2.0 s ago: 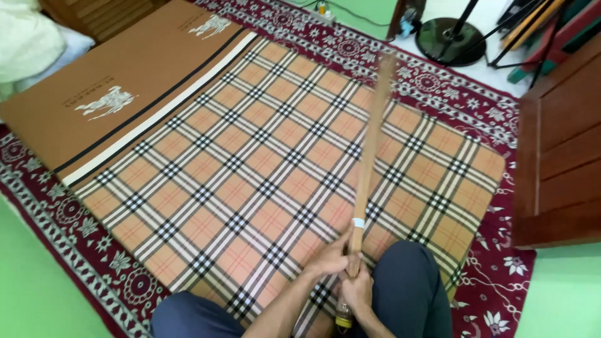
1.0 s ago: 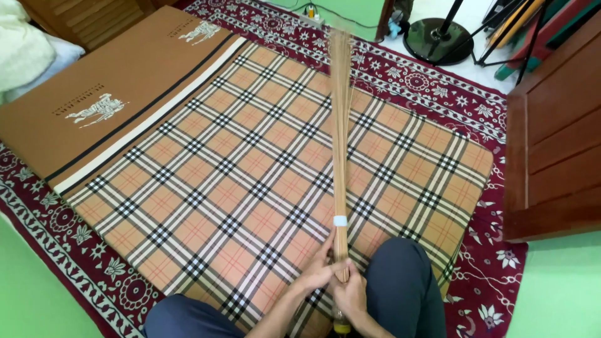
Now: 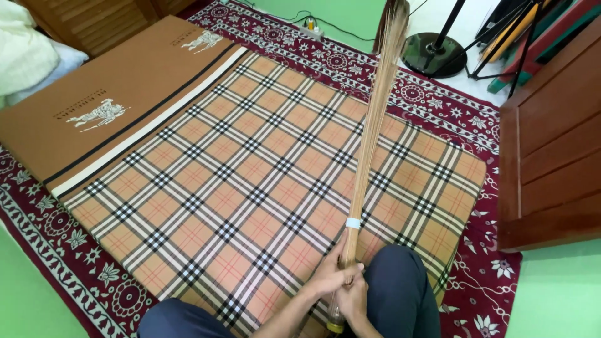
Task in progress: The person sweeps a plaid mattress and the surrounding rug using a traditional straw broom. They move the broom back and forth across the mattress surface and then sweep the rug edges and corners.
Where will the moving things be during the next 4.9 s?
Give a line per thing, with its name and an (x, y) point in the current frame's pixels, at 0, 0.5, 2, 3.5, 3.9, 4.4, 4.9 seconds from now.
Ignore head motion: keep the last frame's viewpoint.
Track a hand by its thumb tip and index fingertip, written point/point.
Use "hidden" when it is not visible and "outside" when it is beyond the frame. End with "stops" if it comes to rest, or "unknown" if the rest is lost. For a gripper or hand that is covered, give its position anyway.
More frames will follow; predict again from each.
straw stick broom: (362, 174) (224, 211) (275, 194) (234, 208) (263, 235) (487, 230) outside
left hand: (362, 265)/(346, 228) (265, 263)/(231, 249) (289, 237)/(279, 223) (268, 250)/(249, 239) (293, 268)/(286, 263) (503, 309)/(486, 284) outside
right hand: (337, 277)/(338, 269) (282, 288)/(288, 258) (291, 282)/(305, 254) (279, 290)/(285, 262) (314, 310)/(313, 286) outside outside

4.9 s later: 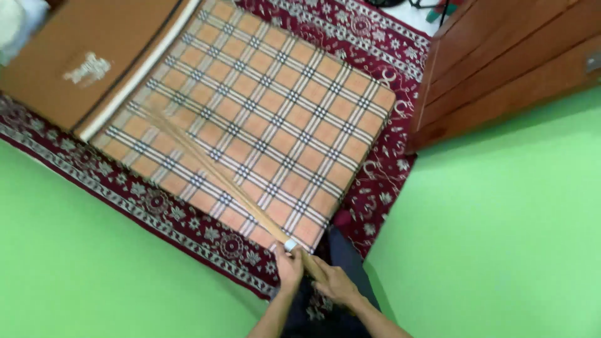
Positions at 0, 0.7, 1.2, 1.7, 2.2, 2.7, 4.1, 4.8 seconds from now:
straw stick broom: (254, 212) (381, 237) (263, 220) (169, 277) (155, 278) (151, 316) (169, 331) outside
left hand: (298, 247)/(277, 239) (382, 300)/(372, 266) (318, 286)/(291, 260) (254, 307)/(223, 288) (233, 311)/(200, 291) outside/(211, 326) outside outside
right hand: (313, 283)/(310, 255) (359, 324)/(380, 307) (325, 309)/(326, 274) (278, 318)/(265, 283) (241, 330)/(240, 291) outside/(242, 323) outside outside

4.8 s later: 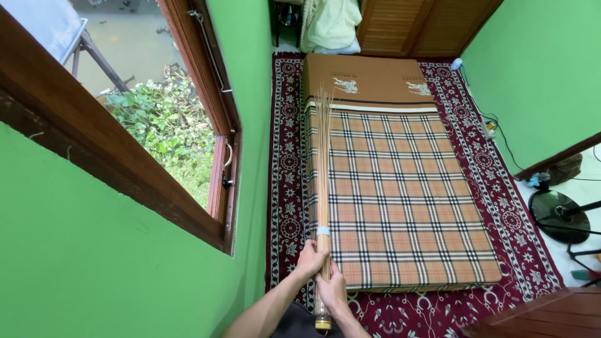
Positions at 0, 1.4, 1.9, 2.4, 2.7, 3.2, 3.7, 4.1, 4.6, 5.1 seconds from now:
straw stick broom: (323, 199) (327, 199) (341, 215) (318, 213) (354, 206) (337, 216) (330, 239) (368, 201) (339, 217) (346, 217)
left hand: (328, 252)/(320, 246) (329, 252)/(322, 245) (341, 267)/(338, 266) (327, 262)/(335, 274) (344, 262)/(341, 247) (337, 264)/(330, 251) (329, 276)/(328, 276) (354, 258)/(350, 243) (342, 259)/(344, 262) (341, 266)/(339, 259)
right hand: (315, 274)/(329, 255) (318, 268)/(329, 252) (334, 271)/(341, 266) (323, 279)/(328, 264) (331, 279)/(353, 262) (326, 282)/(339, 260) (317, 291)/(322, 275) (339, 270)/(362, 254) (328, 276)/(332, 259) (326, 285)/(344, 262)

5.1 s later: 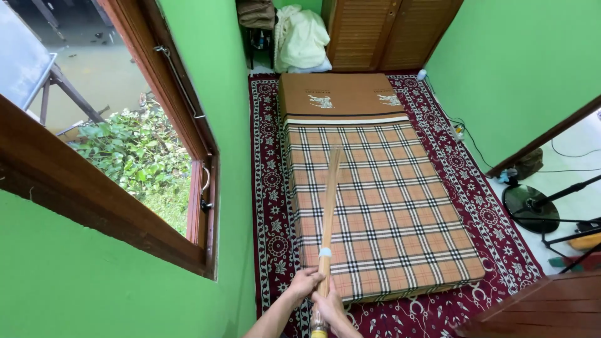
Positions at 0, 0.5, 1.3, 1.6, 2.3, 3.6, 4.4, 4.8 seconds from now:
straw stick broom: (327, 227) (325, 207) (332, 205) (311, 238) (324, 232) (300, 233) (306, 232) (337, 222)
left hand: (325, 276)/(323, 270) (328, 265)/(324, 254) (331, 265)/(324, 249) (320, 279)/(316, 278) (330, 276)/(325, 271) (313, 281)/(311, 281) (315, 282)/(308, 261) (331, 279)/(328, 259)
right hand: (311, 297)/(328, 272) (316, 288)/(337, 260) (320, 286)/(340, 258) (308, 299)/(313, 275) (317, 295)/(324, 274) (304, 304)/(312, 278) (312, 297)/(314, 270) (322, 284)/(338, 265)

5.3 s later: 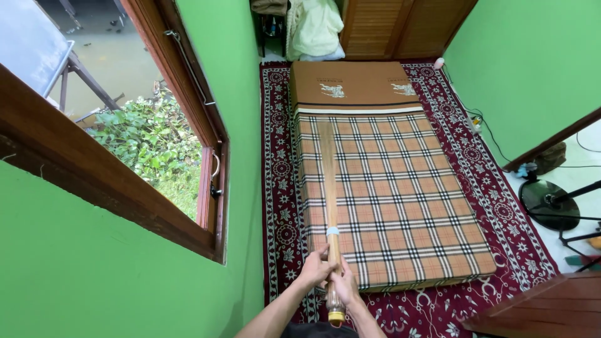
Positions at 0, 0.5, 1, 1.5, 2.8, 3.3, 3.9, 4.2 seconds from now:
straw stick broom: (331, 206) (322, 232) (352, 210) (326, 212) (339, 218) (407, 260) (322, 210) (347, 205)
left hand: (337, 265)/(328, 242) (334, 278)/(325, 269) (345, 267)/(341, 248) (339, 263)/(330, 248) (346, 262)/(333, 252) (374, 294)/(376, 279) (331, 256)/(319, 238) (338, 260)/(334, 244)
right hand: (328, 271)/(339, 251) (324, 282)/(323, 275) (339, 274)/(351, 254) (337, 277)/(340, 254) (335, 288)/(347, 264) (355, 294)/(374, 286) (317, 276)/(320, 261) (326, 262)/(342, 250)

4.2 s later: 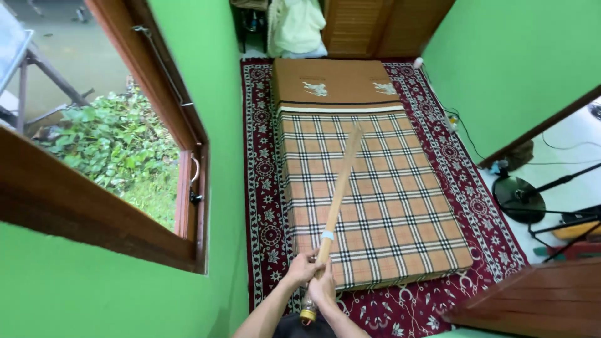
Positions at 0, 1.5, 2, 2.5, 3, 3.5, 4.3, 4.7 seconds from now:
straw stick broom: (334, 209) (329, 232) (323, 213) (296, 224) (327, 221) (322, 203) (311, 197) (333, 220)
left hand: (326, 266)/(322, 249) (315, 302)/(307, 292) (313, 304)/(311, 289) (318, 317)/(311, 300) (326, 303)/(313, 291) (335, 304)/(312, 276) (334, 299)/(318, 277) (324, 283)/(326, 269)
right hand: (314, 268)/(330, 255) (307, 275)/(315, 259) (305, 261)/(322, 240) (296, 277)/(303, 253) (314, 265)/(326, 247) (315, 258)/(328, 241) (310, 255)/(323, 235) (311, 266)/(316, 254)

